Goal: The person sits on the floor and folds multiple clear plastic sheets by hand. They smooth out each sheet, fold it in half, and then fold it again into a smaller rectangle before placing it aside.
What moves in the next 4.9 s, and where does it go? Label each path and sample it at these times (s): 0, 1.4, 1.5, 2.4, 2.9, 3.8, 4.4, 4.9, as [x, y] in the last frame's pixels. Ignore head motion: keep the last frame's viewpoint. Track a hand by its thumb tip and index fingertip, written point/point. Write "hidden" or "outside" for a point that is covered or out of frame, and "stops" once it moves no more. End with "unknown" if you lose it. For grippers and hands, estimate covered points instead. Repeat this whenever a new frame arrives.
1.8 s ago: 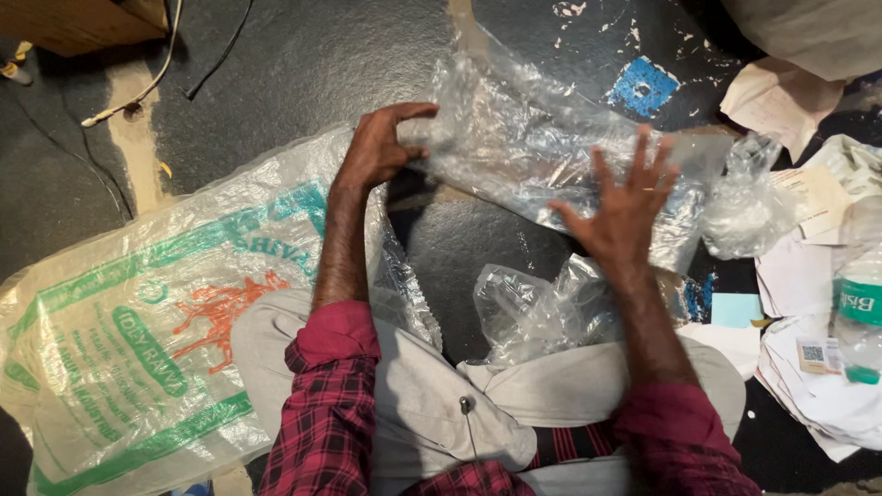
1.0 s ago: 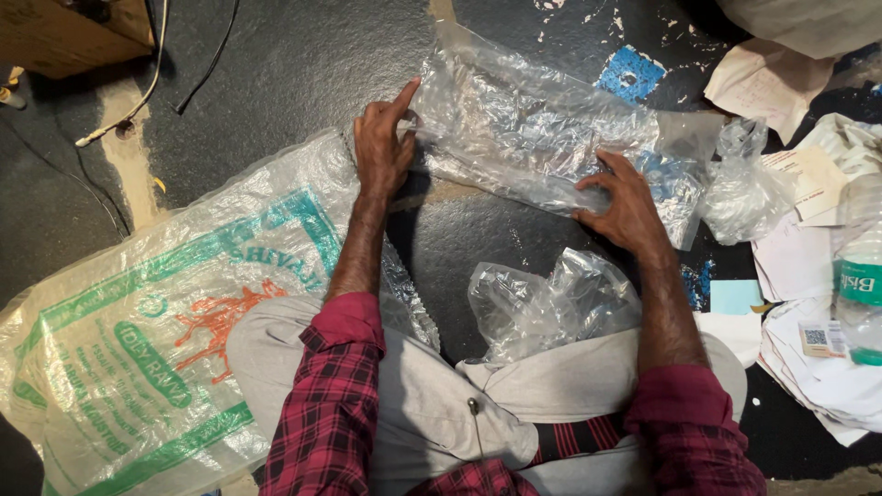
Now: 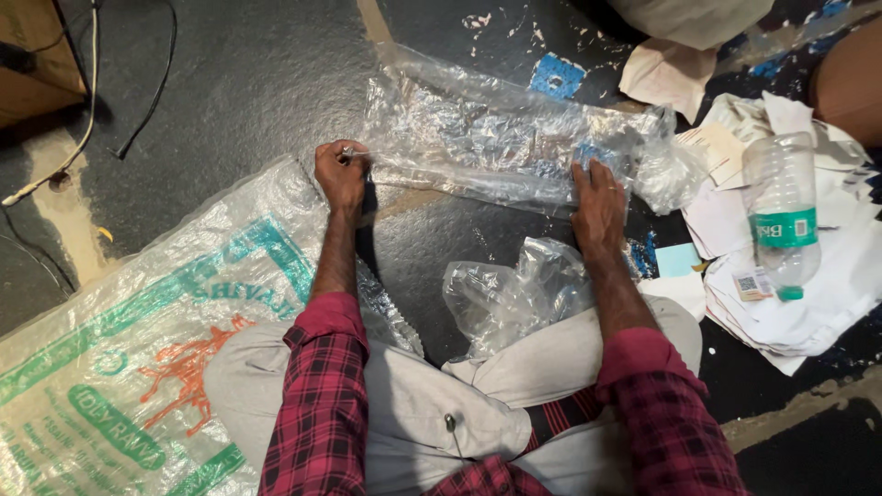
clear plastic sheet: [503, 138] [499, 145] [501, 144] [504, 144] [500, 149] [495, 149] [489, 159] [489, 158]
left hand: [365, 158]/[363, 151] [377, 156]/[374, 149] [380, 160]/[375, 147] [356, 155]/[362, 159] [358, 162]/[353, 163] [340, 171]/[333, 150] [504, 196]/[496, 153] [477, 183]/[457, 141]
right hand: [590, 206]/[578, 164] [601, 213]/[600, 173] [602, 213]/[600, 173] [607, 218]/[602, 173] [602, 226]/[597, 176] [528, 185]/[561, 146] [520, 195]/[547, 145] [522, 195]/[549, 146]

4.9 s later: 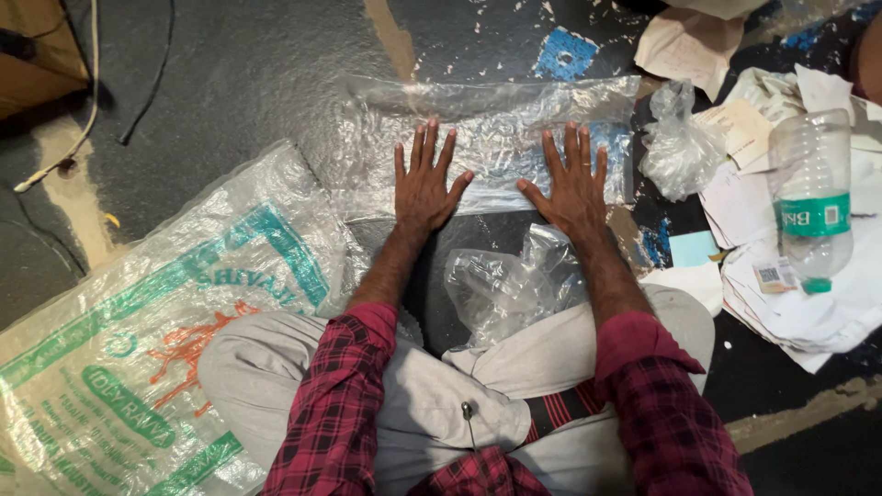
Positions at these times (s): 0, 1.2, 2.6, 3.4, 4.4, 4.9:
clear plastic sheet: [485, 146] [482, 152] [482, 161] stops
left hand: [473, 173]/[452, 129] [350, 93]/[353, 99] [315, 96]/[319, 114] [331, 125]/[325, 144] [326, 126]/[318, 135] [319, 117]/[317, 136]
right hand: [518, 185]/[549, 132] [512, 184]/[544, 136] [539, 149]/[571, 112] stops

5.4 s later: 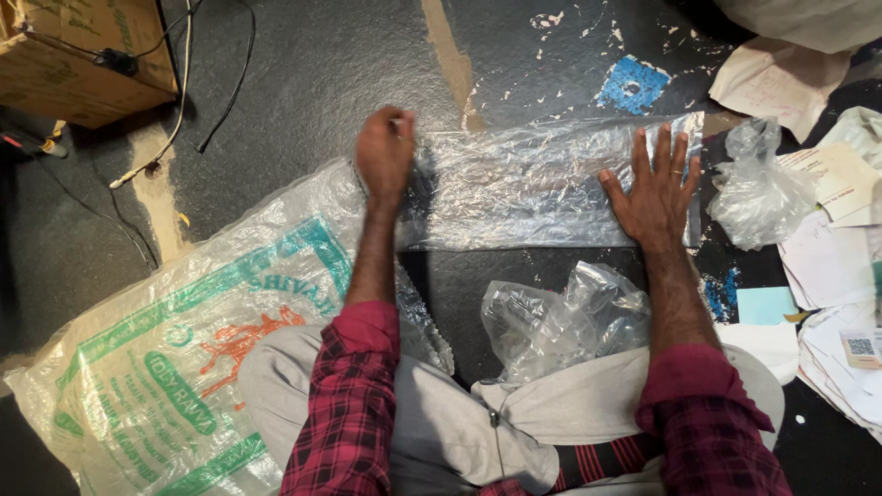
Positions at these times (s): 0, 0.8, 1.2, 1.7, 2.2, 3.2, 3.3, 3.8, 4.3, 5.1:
clear plastic sheet: [546, 185] [541, 178] [542, 179] [540, 177] [537, 175] [536, 177] [539, 175] [546, 169] stops
left hand: [411, 117]/[403, 118] [536, 167]/[515, 122] [469, 160]/[443, 126] [527, 160]/[505, 114] [590, 157]/[574, 114] [422, 171]/[394, 144] [416, 170]/[384, 149] [425, 187]/[382, 190] [423, 188]/[391, 198] [443, 189]/[419, 129]
right hand: [603, 174]/[642, 133] [603, 168]/[645, 124] [602, 167]/[646, 124] [601, 164]/[645, 120] [616, 159]/[647, 118] [614, 158]/[644, 118] [613, 159]/[645, 119] [515, 198]/[538, 144] stops

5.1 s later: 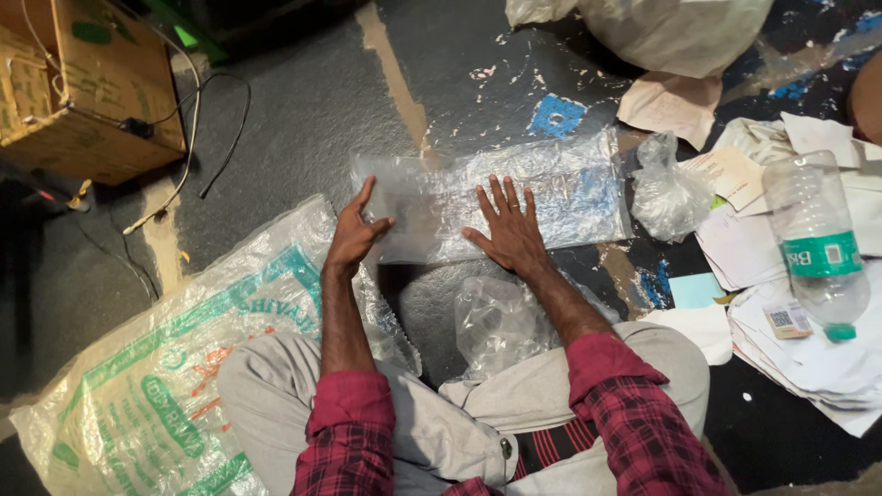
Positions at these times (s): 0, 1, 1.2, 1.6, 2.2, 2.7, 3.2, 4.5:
clear plastic sheet: [489, 200] [552, 181] [551, 183] [546, 187] stops
left hand: [395, 222]/[372, 174] [602, 195]/[592, 146] [572, 240]/[573, 170] [493, 232]/[533, 197] [504, 254]/[520, 206] [513, 217]/[517, 194] [519, 188]/[506, 153] [565, 220]/[550, 179]
right hand: [465, 231]/[481, 187] [601, 179]/[599, 186] [594, 195]/[598, 199] [597, 202]/[600, 202] [579, 187]/[602, 165] [517, 201]/[544, 161] [523, 196]/[543, 159] [579, 206]/[628, 184]

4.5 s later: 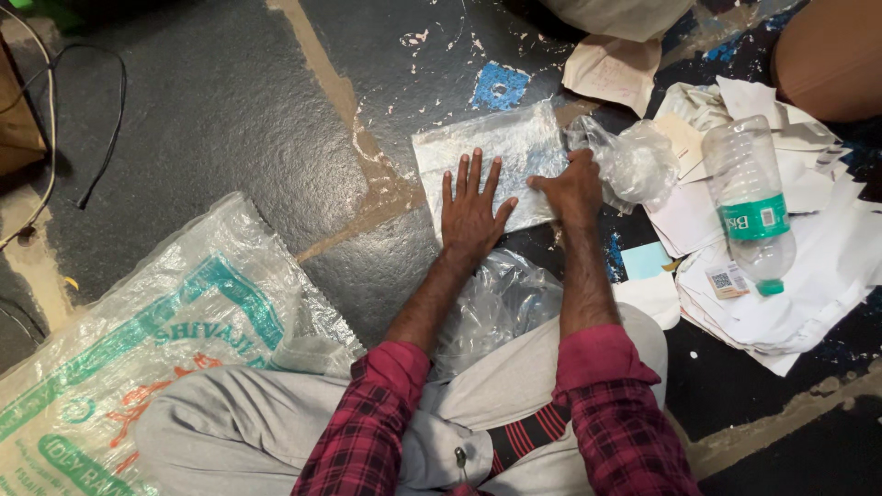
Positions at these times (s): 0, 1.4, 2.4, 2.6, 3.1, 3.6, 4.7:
clear plastic sheet: [493, 169] [453, 177] [400, 188] [394, 189] [400, 185] [392, 201] [381, 206]
left hand: [515, 201]/[497, 157] [476, 158]/[463, 130] [429, 184]/[414, 151] [429, 185]/[417, 154] [385, 164]/[392, 163] [383, 180]/[384, 180] [420, 172]/[412, 146]
right hand: [528, 183]/[574, 156] [497, 177]/[505, 142] [446, 189]/[453, 145] [433, 185]/[443, 142] [405, 200]/[405, 163] [402, 201]/[397, 178] [386, 242]/[391, 194]

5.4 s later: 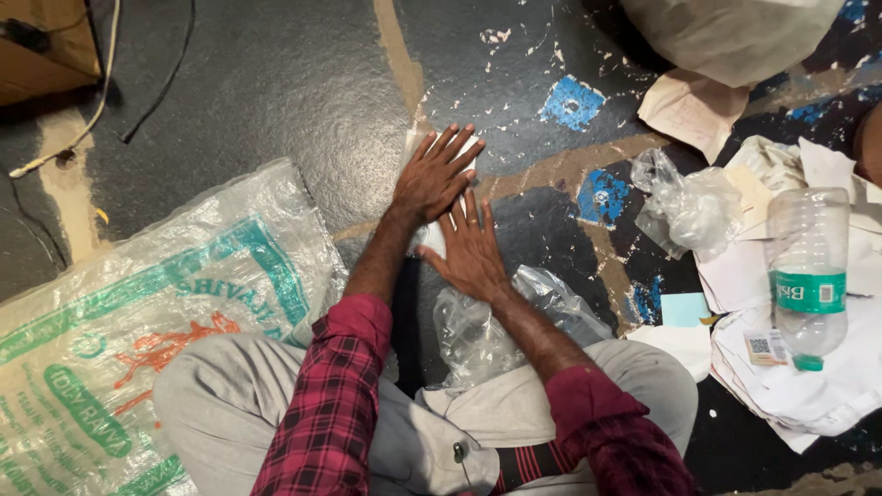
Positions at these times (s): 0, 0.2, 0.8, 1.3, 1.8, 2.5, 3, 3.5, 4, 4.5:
clear plastic sheet: [441, 193] [441, 193] [443, 199] [447, 196] [442, 209] [459, 196] [491, 234] [487, 253] [487, 204] [461, 184]
left hand: [475, 175]/[482, 143] [473, 174]/[483, 141] [484, 186]/[483, 142] [451, 214]/[460, 170] [421, 204]/[397, 192] [442, 207]/[431, 188] [467, 241]/[467, 210] [435, 235]/[459, 234] [426, 174]/[417, 136] [439, 236]/[452, 204]
right hand: [418, 249]/[439, 199] [412, 275]/[444, 214] [407, 317]/[411, 256] [485, 217]/[498, 191] [476, 215]/[480, 207] [510, 221]/[497, 210] [527, 244]/[528, 224] [546, 231]/[537, 205] [503, 225]/[525, 188] [479, 206]/[521, 175]

